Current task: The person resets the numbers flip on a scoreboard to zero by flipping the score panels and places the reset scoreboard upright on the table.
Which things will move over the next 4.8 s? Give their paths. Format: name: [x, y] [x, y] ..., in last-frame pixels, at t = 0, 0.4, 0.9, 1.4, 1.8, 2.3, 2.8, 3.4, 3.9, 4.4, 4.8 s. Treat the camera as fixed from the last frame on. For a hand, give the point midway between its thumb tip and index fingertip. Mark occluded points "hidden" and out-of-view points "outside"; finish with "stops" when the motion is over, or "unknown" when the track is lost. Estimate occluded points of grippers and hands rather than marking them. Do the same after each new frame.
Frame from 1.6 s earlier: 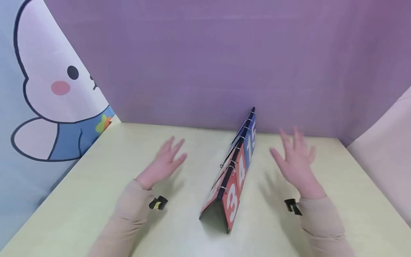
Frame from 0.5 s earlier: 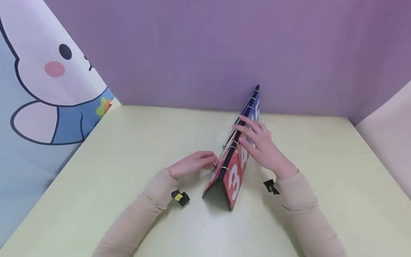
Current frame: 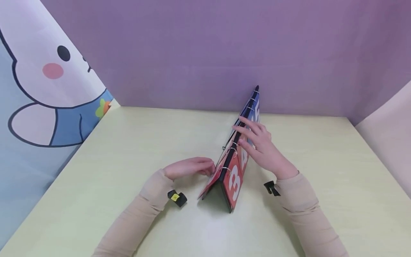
red 3/2 score card: [211, 181] [204, 169] [200, 162] [204, 162] [202, 160] [196, 144] [200, 137] [265, 181] [258, 189] [237, 181] [234, 183]
left hand: [213, 167] [200, 159] [189, 146] [193, 150] [190, 146] [173, 124] [210, 153] [236, 175] [231, 184] [234, 184] [219, 151]

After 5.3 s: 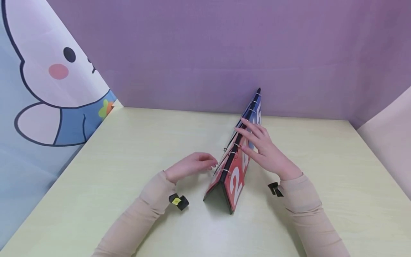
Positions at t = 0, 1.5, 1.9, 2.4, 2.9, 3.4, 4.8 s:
red 2/1 score card: [215, 181] [214, 180] [212, 177] [208, 171] [205, 166] [208, 165] [200, 144]
red 1/0 score card: hidden hidden hidden hidden [200, 184] [204, 184] [212, 182]
left hand: [215, 164] [212, 161] [213, 165] [207, 163] [200, 156] [201, 157] [176, 130]

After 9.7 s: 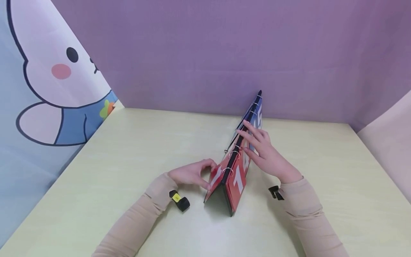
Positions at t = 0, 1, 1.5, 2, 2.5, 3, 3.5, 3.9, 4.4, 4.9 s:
red 1/0 score card: [216, 178] [210, 168] [203, 156] [203, 146] [205, 140] [213, 138] [269, 171] [261, 194] [255, 196] [233, 190]
left hand: [213, 183] [205, 157] [185, 131] [180, 122] [195, 131] [223, 156] [240, 173] [237, 183] [231, 185] [227, 190]

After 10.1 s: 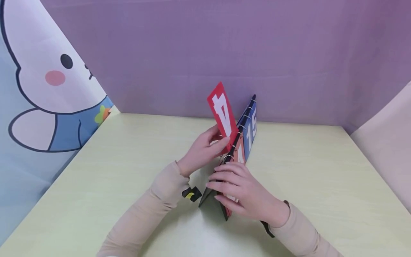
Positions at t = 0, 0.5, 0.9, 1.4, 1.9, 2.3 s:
red 4/3 score card: [222, 116] [264, 127] [266, 157] [245, 157] [240, 154] [240, 154]
left hand: [229, 133] [241, 140] [241, 148] [237, 151] [231, 133] [219, 148]

